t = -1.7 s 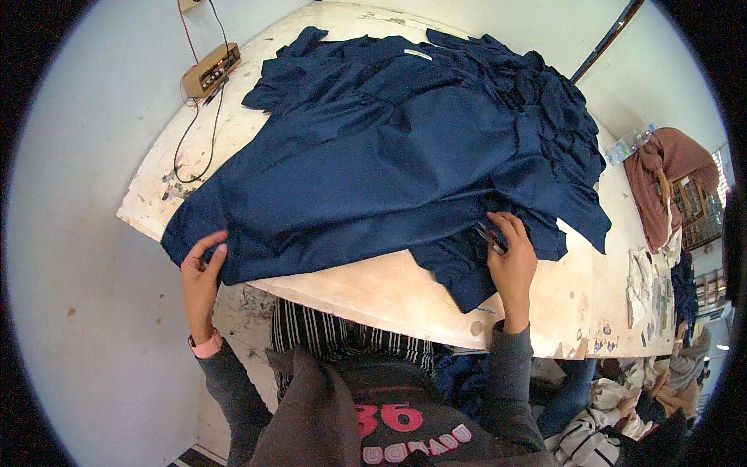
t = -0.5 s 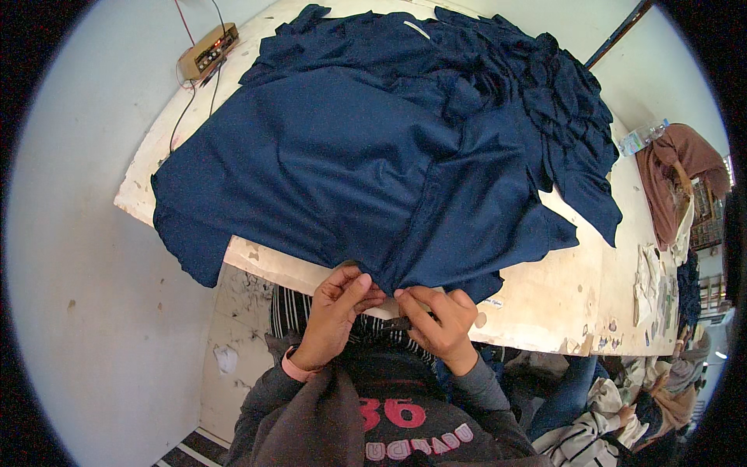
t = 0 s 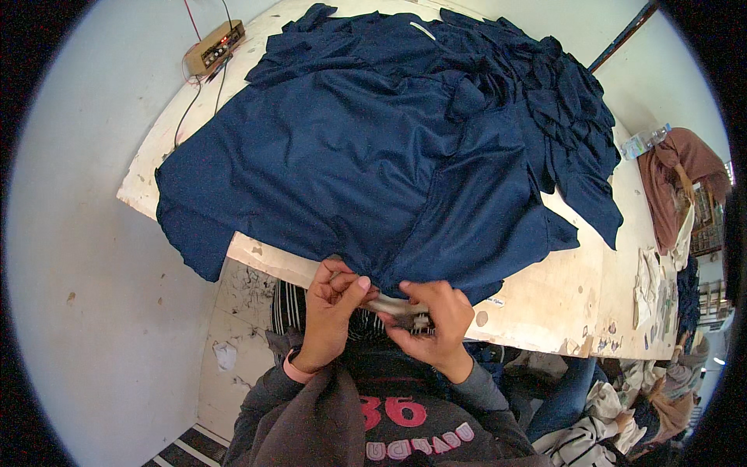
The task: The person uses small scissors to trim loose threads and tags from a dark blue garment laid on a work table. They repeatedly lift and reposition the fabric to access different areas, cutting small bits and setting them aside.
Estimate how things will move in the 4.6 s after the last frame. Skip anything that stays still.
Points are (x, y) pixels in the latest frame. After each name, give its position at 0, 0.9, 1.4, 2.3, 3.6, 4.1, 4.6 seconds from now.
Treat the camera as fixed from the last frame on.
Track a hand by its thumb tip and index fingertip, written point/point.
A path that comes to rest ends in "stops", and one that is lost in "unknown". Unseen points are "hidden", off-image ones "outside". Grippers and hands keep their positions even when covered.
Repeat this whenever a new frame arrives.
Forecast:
small thread scissors: (399, 311) (402, 292) (389, 286) (390, 289) (437, 260) (487, 236) (483, 206)
left hand: (361, 281)/(350, 270) (355, 281)/(356, 279) (355, 284)/(342, 265) (353, 279)/(336, 261) (245, 182)/(230, 172) (240, 186)/(232, 179) (235, 187)/(230, 181)
right hand: (391, 311)/(402, 291) (396, 297)/(409, 286) (380, 294)/(392, 280) (384, 290)/(397, 277) (426, 257)/(433, 252) (465, 229)/(469, 218) (466, 210)/(465, 212)

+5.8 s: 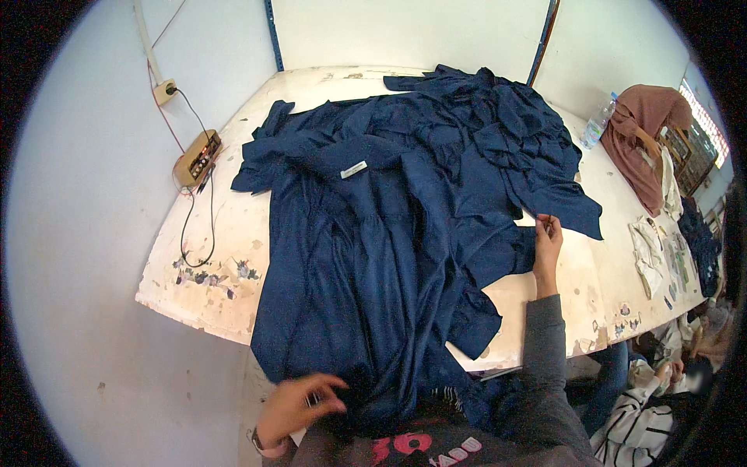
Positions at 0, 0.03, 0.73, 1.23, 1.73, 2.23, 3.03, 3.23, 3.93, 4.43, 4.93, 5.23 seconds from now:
small thread scissors: (545, 226) (544, 226) (403, 223) (413, 216) (424, 196) (441, 186) (418, 377) (434, 333) (410, 329) (467, 338) (431, 323) (434, 326)
dark blue garment with white label: (368, 269) (368, 271) (361, 264) (361, 264) (363, 258) (365, 260) (368, 287) (368, 285) (367, 285) (368, 288) (362, 283) (365, 281)
left hand: (345, 416)/(344, 396) (334, 397)/(328, 377) (406, 340)/(412, 309) (401, 344)/(407, 315) (393, 341)/(403, 314) (385, 335)/(397, 325) (401, 349)/(413, 357) (402, 349)/(413, 356) (398, 357)/(396, 365) (235, 355)/(195, 344) (312, 274)/(308, 266) (234, 300)/(234, 295)
right hand: (540, 218)/(539, 217) (536, 219)/(536, 217) (398, 225)/(397, 218) (396, 220)/(393, 217) (409, 201)/(407, 205) (424, 188)/(425, 191) (417, 361)/(414, 349) (430, 340)/(433, 323) (418, 334)/(417, 318) (444, 312)/(452, 309) (418, 316)/(421, 307) (422, 318)/(423, 307)

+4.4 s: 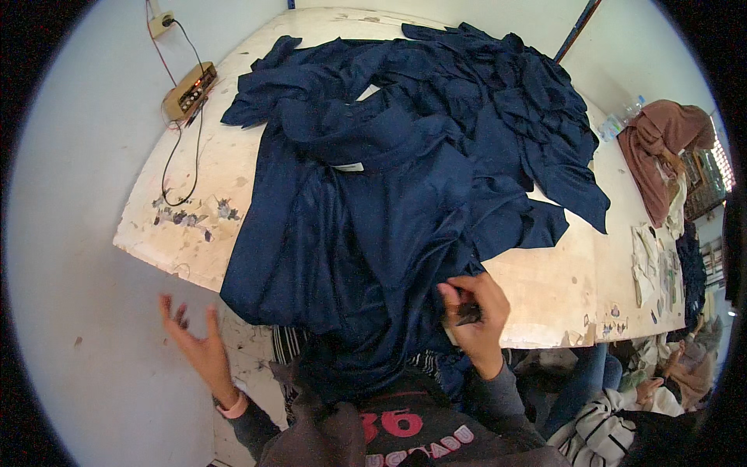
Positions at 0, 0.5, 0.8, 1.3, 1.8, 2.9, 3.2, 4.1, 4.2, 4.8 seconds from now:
small thread scissors: (463, 315) (424, 290) (427, 294) (434, 291) (429, 364) (493, 384) (428, 309) (447, 126) (450, 126) (330, 341)
dark blue garment with white label: (362, 243) (355, 236) (358, 235) (382, 228) (392, 266) (464, 372) (464, 372) hidden hidden hidden
dark blue garment: hidden hidden hidden hidden (417, 126) (417, 126) (417, 126) (417, 126) (435, 119) (396, 164)
left hand: (210, 305)/(169, 292) (301, 221)/(297, 212) (214, 245)/(214, 239) (319, 292)/(307, 273) (362, 412)/(391, 388) (306, 278)/(303, 255) (306, 282)/(303, 259) (306, 274)/(301, 266) (306, 274)/(302, 265) (302, 282)/(293, 260)
right hand: (442, 282)/(451, 280) (412, 281)/(416, 271) (415, 284)/(418, 271) (407, 286)/(414, 269) (435, 356)/(415, 337) (475, 401)/(471, 395) (417, 323)/(405, 305) (451, 131)/(452, 109) (451, 131)/(451, 114) (327, 342)/(282, 326)

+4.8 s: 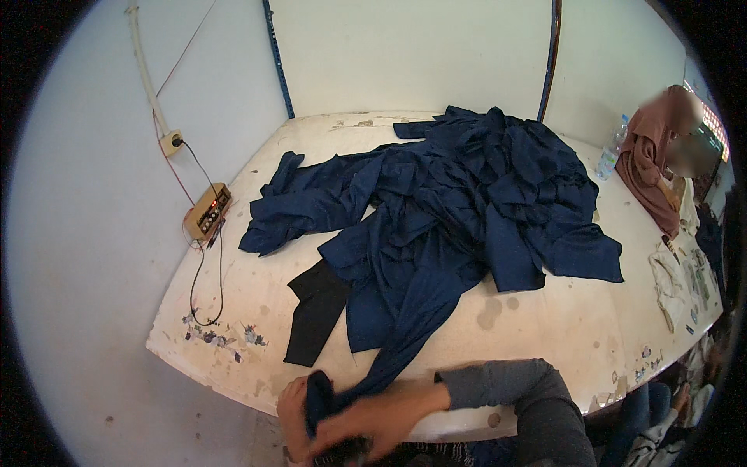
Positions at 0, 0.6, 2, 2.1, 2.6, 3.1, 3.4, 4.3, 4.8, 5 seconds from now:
small thread scissors: (354, 449) (421, 255) (415, 304) (408, 305) (380, 335) (385, 322) (381, 328) (382, 327) (417, 304) (414, 314)
dark blue garment: (403, 286) (395, 297) (388, 302) (383, 303) (380, 299) (377, 297) (369, 295) (359, 296) (365, 297) (370, 300)
left hand: (329, 397)/(320, 377) (331, 395)/(308, 371) (351, 282)/(368, 280) (355, 304)/(370, 290) (362, 290)/(356, 268) (358, 296)/(367, 259) (360, 296)/(368, 258) (368, 298)/(373, 259) (365, 301)/(373, 267) (362, 298)/(372, 297)
right hand: (351, 450)/(310, 439) (426, 262)/(423, 242) (389, 301)/(390, 285) (387, 306)/(388, 288) (370, 340)/(369, 316) (375, 331)/(376, 314) (373, 338)/(370, 319) (373, 333)/(372, 318) (385, 305)/(398, 290) (386, 315)/(394, 309)

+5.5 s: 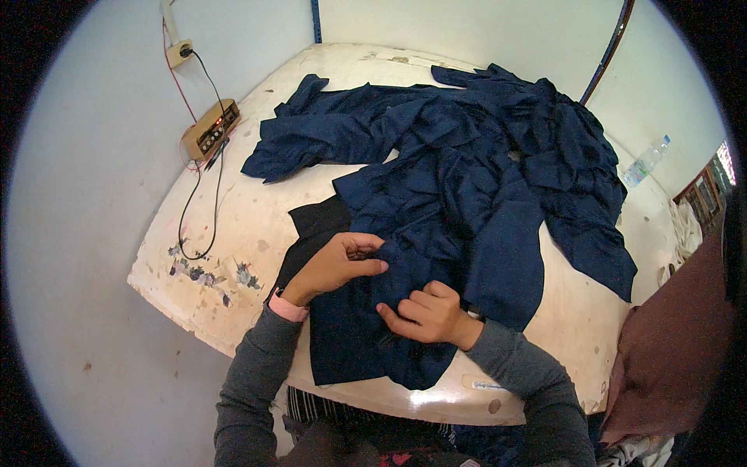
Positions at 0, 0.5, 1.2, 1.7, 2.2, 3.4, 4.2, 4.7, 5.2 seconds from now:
small thread scissors: (405, 320) (401, 321) (434, 273) (455, 260) (430, 267) (424, 260) (414, 259) (417, 260) (423, 257)
left hand: (384, 267)/(390, 251) (377, 267)/(391, 256) (388, 294)/(387, 276) (382, 279)/(384, 273) (389, 269)/(403, 257) (368, 262)/(395, 247) (369, 259)/(393, 250) (370, 261)/(394, 249) (368, 258)/(392, 238)
right hand: (391, 312)/(386, 313) (381, 324)/(380, 290) (412, 262)/(407, 258) (431, 254)/(437, 245) (409, 268)/(409, 247) (406, 259)/(418, 243) (400, 259)/(406, 250) (403, 260)/(406, 253) (407, 254)/(413, 249)

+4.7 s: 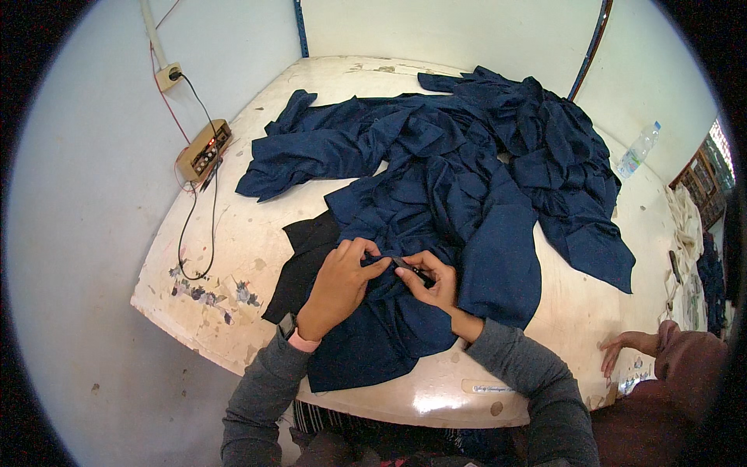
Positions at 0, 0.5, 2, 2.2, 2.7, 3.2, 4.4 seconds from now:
small thread scissors: (412, 270) (418, 266) (403, 281) stops
left hand: (365, 273)/(388, 260) (363, 271)/(385, 250) (373, 264)/(369, 260) (370, 263)/(367, 265) (288, 218)/(297, 216) (215, 219)/(215, 214) (359, 249)/(354, 229)
right hand: (398, 270)/(401, 263) (402, 264)/(407, 259) (387, 288)/(390, 266) stops

